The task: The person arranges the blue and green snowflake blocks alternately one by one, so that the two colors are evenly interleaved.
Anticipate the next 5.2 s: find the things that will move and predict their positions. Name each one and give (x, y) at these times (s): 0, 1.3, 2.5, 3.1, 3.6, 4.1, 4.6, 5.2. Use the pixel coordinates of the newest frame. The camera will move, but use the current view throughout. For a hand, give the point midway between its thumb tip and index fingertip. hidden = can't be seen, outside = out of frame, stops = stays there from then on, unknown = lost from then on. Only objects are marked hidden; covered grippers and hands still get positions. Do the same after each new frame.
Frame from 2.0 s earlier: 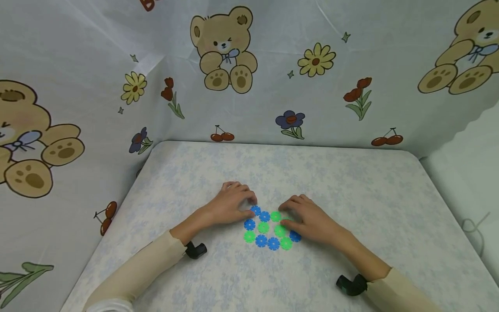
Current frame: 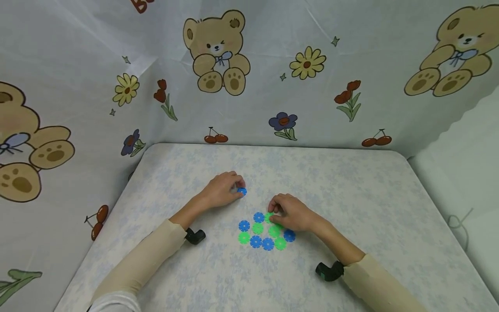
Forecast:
green snowflake block: (270, 218) (262, 200) (252, 191) stops
blue snowflake block: (259, 218) (259, 218) (259, 218) (259, 218) (259, 218) (259, 217) (259, 214) (263, 207)
right hand: (273, 217) (266, 198) (254, 193) (254, 193) (260, 201) (262, 217) (263, 214) (268, 208)

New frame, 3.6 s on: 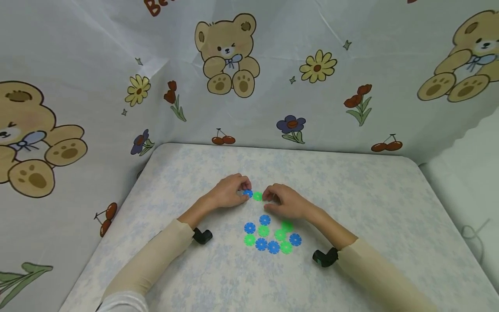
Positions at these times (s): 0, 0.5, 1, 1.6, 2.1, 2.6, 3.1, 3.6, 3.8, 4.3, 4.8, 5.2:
blue snowflake block: (264, 220) (265, 220) (266, 217) (270, 210) (270, 199) stops
green snowflake block: (264, 231) (264, 231) (264, 231) (264, 231) (264, 231) (264, 231) (264, 231) (264, 231) (264, 231) (263, 231) (272, 224) (278, 212)
left hand: (253, 195) (255, 194) (263, 197) (262, 196) (261, 196) (262, 195) (262, 195) (262, 195) (262, 195) (266, 195) (272, 196) (272, 197)
right hand: (267, 204) (268, 220) (270, 217) (274, 211) (275, 200) (273, 195) (271, 197) (270, 199) (267, 216) (266, 232) (275, 225) (280, 214)

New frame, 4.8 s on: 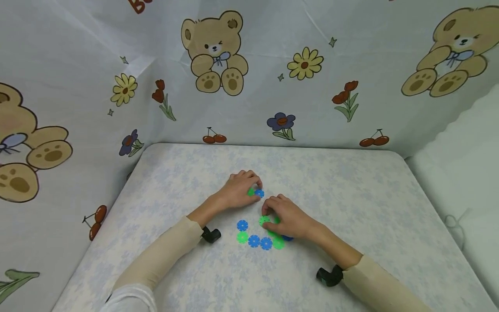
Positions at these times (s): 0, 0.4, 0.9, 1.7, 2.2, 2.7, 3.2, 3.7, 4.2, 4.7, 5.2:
green snowflake block: (264, 221) (270, 209) (270, 193) stops
blue snowflake block: (242, 225) (242, 225) (242, 225) (242, 225) (242, 225) (242, 225) (242, 225) (244, 226) (260, 225) (278, 205) (279, 195)
left hand: (264, 194) (264, 195) (263, 195) (263, 194) (264, 194) (264, 195) (269, 194) (273, 196) stops
right hand: (266, 222) (272, 211) (272, 196) (272, 195) (274, 196) (277, 214) (264, 229) (245, 228) (263, 225) (281, 206) (283, 195)

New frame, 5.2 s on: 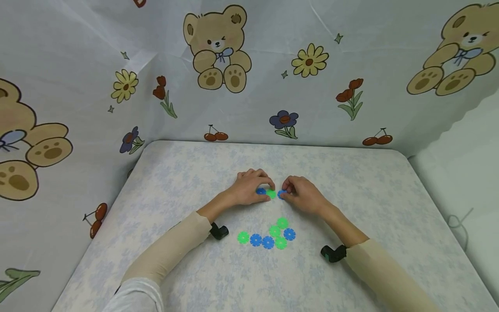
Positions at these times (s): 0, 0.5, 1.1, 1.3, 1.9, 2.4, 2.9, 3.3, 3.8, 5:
green snowflake block: (243, 237) (243, 237) (243, 237) (243, 237) (244, 239) (247, 241) (274, 223) (288, 205) (292, 197) (292, 199)
left hand: (276, 195) (276, 195) (276, 195) (277, 195) (286, 194) stops
right hand: (286, 194) (284, 195) (269, 224) (255, 236) (245, 243) (251, 241) (277, 222) (292, 204) (296, 196) (264, 240)

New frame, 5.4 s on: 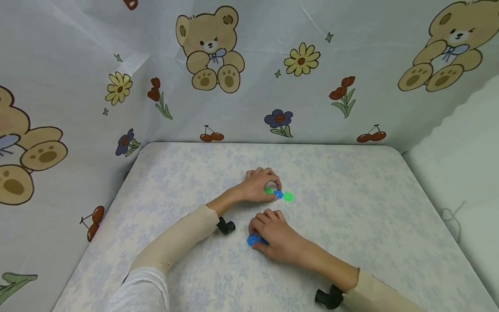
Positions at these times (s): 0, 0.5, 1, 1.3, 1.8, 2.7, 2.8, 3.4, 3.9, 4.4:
blue snowflake block: (253, 240) (264, 235) (293, 212) (301, 200) (298, 197) stops
green snowflake block: (280, 221) (280, 221) (280, 221) (280, 221) (280, 221) (279, 220) (280, 220) (301, 210) (311, 200) (309, 199)
left hand: (283, 194) (289, 195) (292, 197) (292, 197) (292, 197) (291, 196) (291, 196) (298, 196) (305, 198) (304, 198)
right hand: (255, 243) (268, 235) (297, 212) (305, 200) (302, 197) (283, 221) (282, 223) (306, 208) (316, 198) (312, 201)

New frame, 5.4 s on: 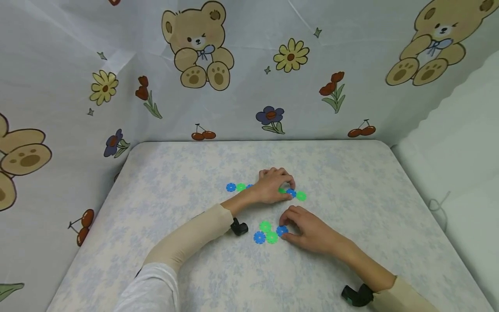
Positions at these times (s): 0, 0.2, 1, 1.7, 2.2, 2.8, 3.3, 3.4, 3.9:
blue snowflake block: (282, 231) (290, 227) (313, 199) stops
green snowflake block: (265, 226) (265, 226) (265, 226) (265, 226) (265, 226) (272, 231) (297, 230) (303, 230) (323, 213)
green snowflake block: (271, 237) (271, 237) (271, 237) (271, 237) (271, 237) (276, 243) (308, 236) (309, 244) (316, 243)
left hand: (296, 194) (298, 194) (305, 197) (306, 196) (305, 195) (305, 196) (305, 196) (305, 196) (316, 197)
right hand: (285, 233) (292, 229) (316, 200) (315, 198) (292, 221) (269, 245) (297, 234) (302, 234) (323, 216)

